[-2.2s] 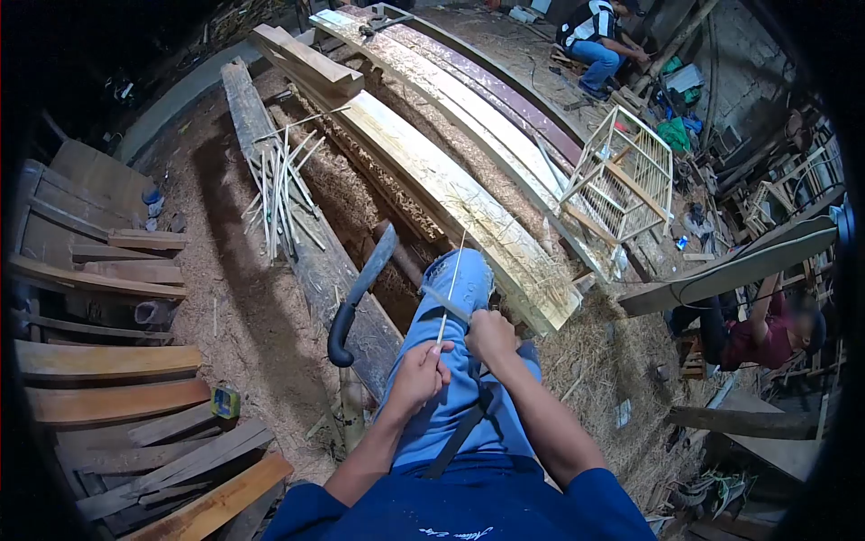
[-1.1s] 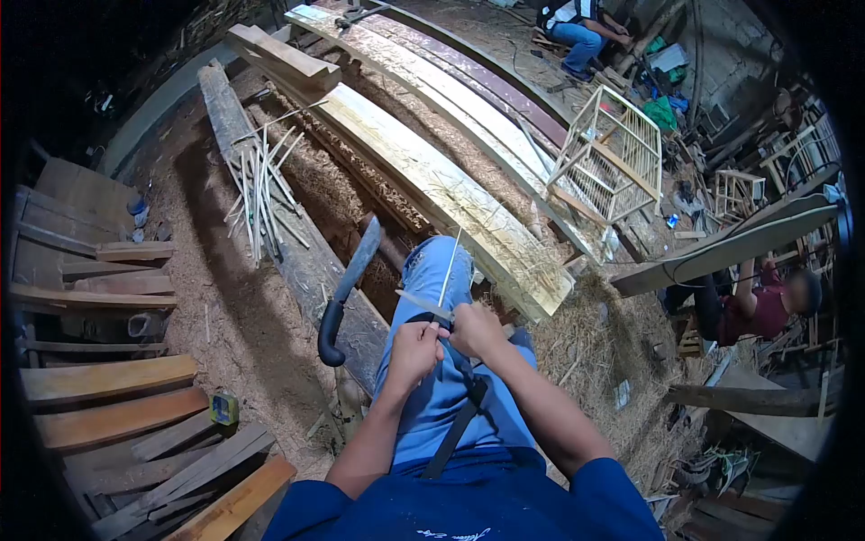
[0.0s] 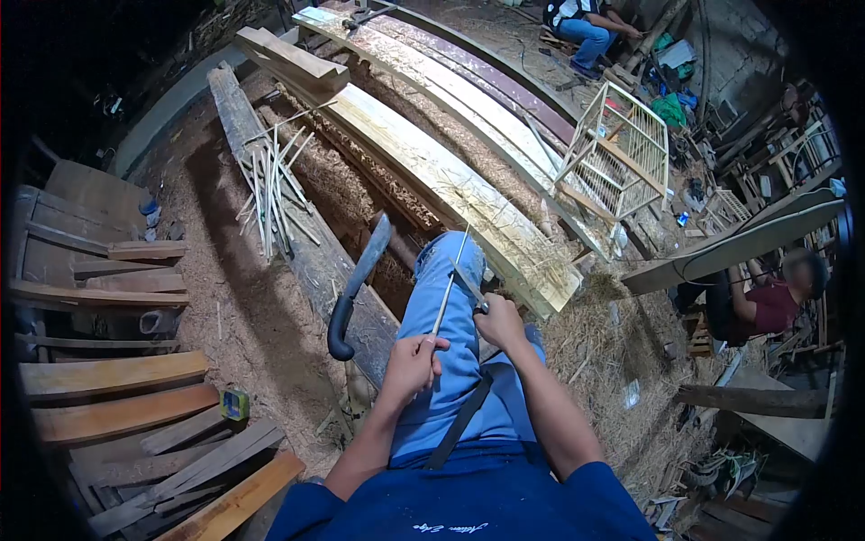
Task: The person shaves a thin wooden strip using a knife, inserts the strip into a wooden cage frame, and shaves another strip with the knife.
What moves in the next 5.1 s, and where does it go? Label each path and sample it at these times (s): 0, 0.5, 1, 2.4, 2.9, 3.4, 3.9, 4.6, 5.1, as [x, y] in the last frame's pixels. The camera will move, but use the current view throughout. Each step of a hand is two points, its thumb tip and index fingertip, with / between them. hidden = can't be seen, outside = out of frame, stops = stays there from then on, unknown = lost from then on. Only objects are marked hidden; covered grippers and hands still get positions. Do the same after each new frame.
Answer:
thin wooden strip: [449, 287] [450, 283] [440, 291] [433, 332] [439, 304] [432, 327] [424, 334] [442, 303] [451, 299]
small knife: [473, 295] [449, 303] [436, 303] [461, 298] [452, 300] [455, 290] [481, 265] [458, 278] [458, 281]
left hand: [432, 337]/[446, 347] [439, 330]/[438, 313] [421, 355]/[423, 334] [408, 397]/[411, 377] [422, 366]/[421, 344] [403, 396]/[405, 374] [398, 396]/[401, 376] [430, 346]/[431, 327] [428, 355]/[430, 344]
right hand: [486, 315]/[486, 308] [462, 327]/[455, 303] [451, 324]/[444, 302] [465, 319]/[465, 303] [464, 317]/[463, 304] [465, 304]/[466, 292] [485, 271]/[485, 261] [471, 288]/[471, 280] [474, 295]/[475, 291]

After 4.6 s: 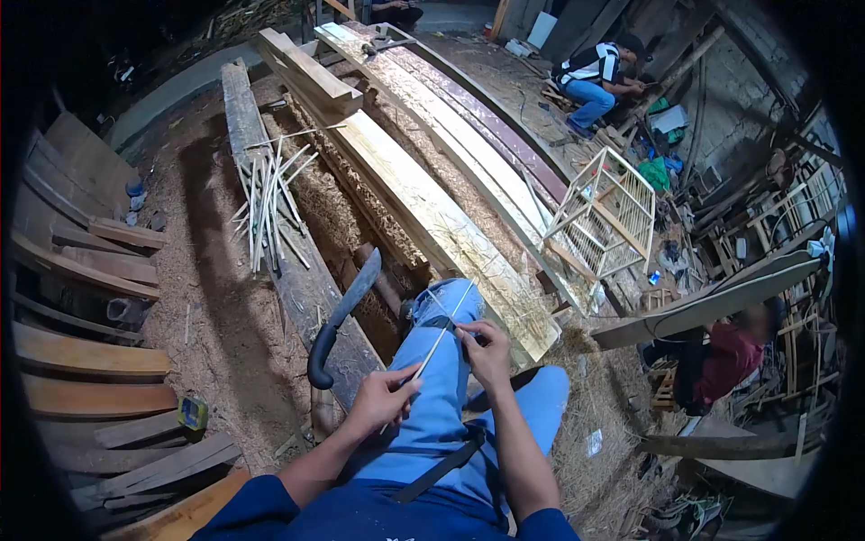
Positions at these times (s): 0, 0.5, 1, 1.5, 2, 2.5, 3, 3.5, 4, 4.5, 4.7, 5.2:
thin wooden strip: [435, 345] [443, 342] [455, 337] [441, 349] [421, 378] [457, 342] [471, 333] [450, 329] [441, 317] [447, 316] [444, 313] [439, 315]
small knife: [451, 322] [450, 325] [458, 332] [458, 336] [466, 326] [502, 353] [476, 351] [460, 347] [453, 329] [449, 328] [450, 323] [432, 341]
left hand: [420, 384]/[421, 366] [416, 393]/[417, 383] [429, 383]/[429, 376] [410, 400]/[412, 389] [384, 434]/[387, 424] [425, 391]/[426, 378] [449, 368]/[448, 358] [425, 378]/[425, 372] [424, 364]/[429, 363] [427, 361]/[437, 366] [425, 365]/[434, 368] [416, 363]/[427, 367]
right hand: [463, 332]/[463, 325] [465, 340]/[466, 336] [471, 346]/[474, 342] [469, 349]/[473, 346] [475, 339]/[479, 337] [513, 362]/[503, 346] [482, 370]/[481, 356] [462, 364]/[463, 367] [449, 350]/[454, 358] [451, 335]/[453, 348] [454, 338]/[457, 353] [438, 351]/[444, 344]

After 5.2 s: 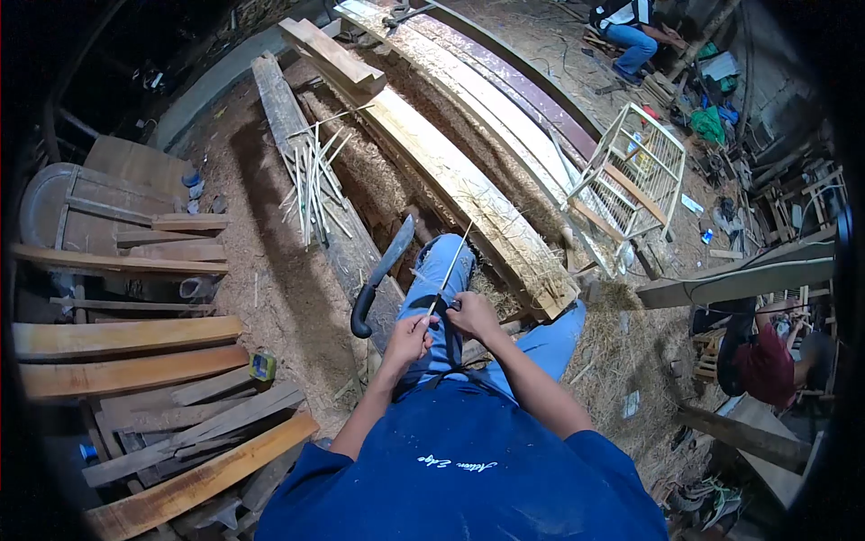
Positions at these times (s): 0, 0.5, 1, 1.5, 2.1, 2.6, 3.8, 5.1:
thin wooden strip: [447, 277] [450, 272] [440, 260] [444, 262] [438, 265] [418, 292] [430, 271] [419, 302]
small knife: [445, 299] [439, 290] [437, 287] [435, 286] [431, 295] [442, 280] [429, 300] [442, 285]
left hand: [426, 318]/[437, 321] [430, 307]/[438, 313] [422, 297]/[428, 309] [423, 297]/[431, 306] [417, 303]/[424, 314] [400, 341]/[409, 351] [418, 319]/[425, 327] [404, 350]/[415, 358]

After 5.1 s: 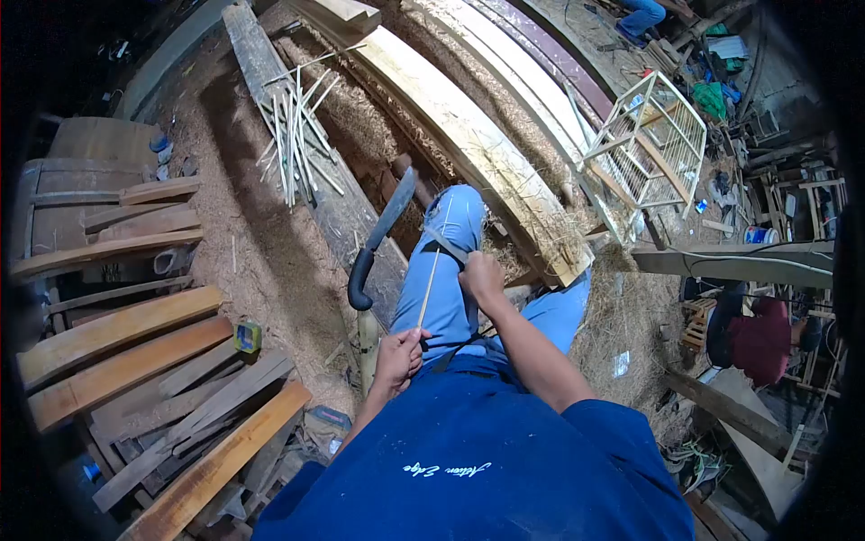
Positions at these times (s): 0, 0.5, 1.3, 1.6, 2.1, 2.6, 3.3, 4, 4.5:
thin wooden strip: [432, 273] [460, 237] [440, 276] [416, 312] [454, 237] [455, 231] [438, 259] [452, 232] [446, 247]
small knife: [453, 250] [445, 262] [446, 267] [461, 251] [450, 260] [444, 265] [451, 256] [440, 269] [440, 276]
left hand: [418, 330]/[430, 337] [440, 287]/[451, 295] [418, 329]/[429, 337] [385, 374]/[397, 382] [434, 292]/[443, 291] [441, 286]/[446, 284] [424, 323]/[431, 317] [434, 296]/[438, 289] [428, 309]/[431, 302]

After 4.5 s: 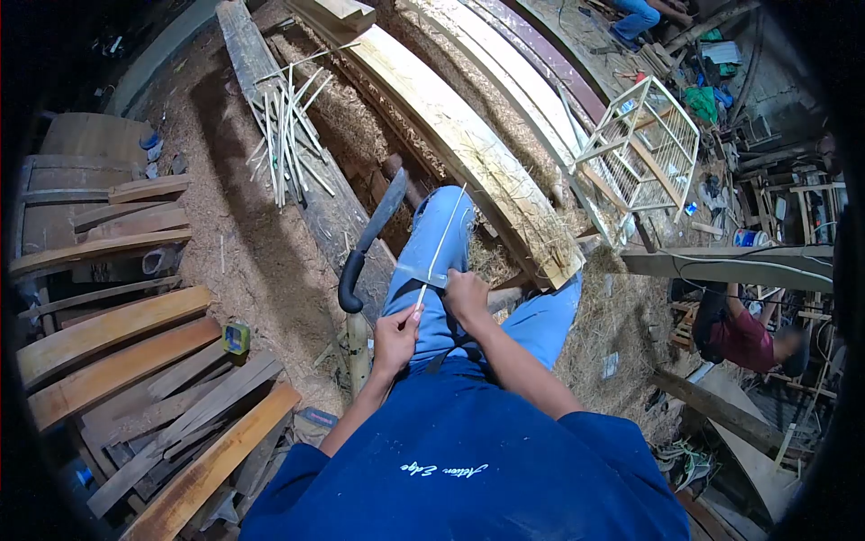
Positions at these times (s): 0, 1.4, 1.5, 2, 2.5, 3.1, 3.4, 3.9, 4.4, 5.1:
thin wooden strip: [438, 250] [451, 258] [450, 263] [442, 245] [447, 229] [438, 243] [429, 268] [438, 256] [443, 252] [423, 288]
small knife: [431, 279] [429, 283] [429, 283] [441, 244] [431, 263] [426, 275] [428, 272] [430, 269] [428, 280] [449, 260]
left hand: [420, 312]/[423, 305] [428, 314]/[429, 305] [427, 318]/[428, 310] [422, 306]/[428, 301] [432, 287]/[433, 281] [425, 302]/[427, 298] [412, 332]/[416, 326] [417, 317]/[425, 314] [421, 312]/[427, 310] [402, 346]/[408, 340]
right hand: [453, 285]/[453, 284] [445, 296]/[450, 289] [446, 295]/[452, 292] [458, 264]/[457, 259] [452, 281]/[456, 277] [447, 284]/[448, 283] [450, 279]/[451, 279] [451, 286]/[455, 282] [451, 288]/[451, 289] [464, 280]/[467, 278]

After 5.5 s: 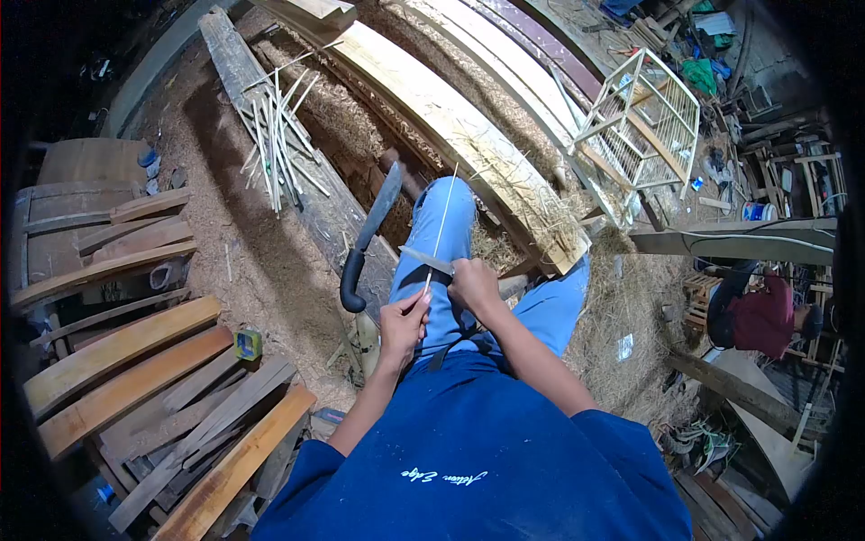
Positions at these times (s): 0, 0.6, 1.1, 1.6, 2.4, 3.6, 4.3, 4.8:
thin wooden strip: [441, 233] [413, 291] [445, 230] [430, 264] [448, 239] [423, 258] [435, 233] [424, 259]
left hand: [428, 297]/[430, 290] [395, 361]/[398, 355] [433, 291]/[436, 291] [408, 329]/[418, 330] [428, 294]/[430, 277] [414, 323]/[412, 302] [428, 294]/[423, 273] [416, 329]/[413, 305]
right hand: [456, 280]/[460, 275] [457, 278]/[462, 276] [460, 280]/[463, 276] [456, 279]/[462, 276] [453, 279]/[449, 259] [444, 271]/[440, 255] [442, 282]/[438, 265] [446, 274]/[443, 257]

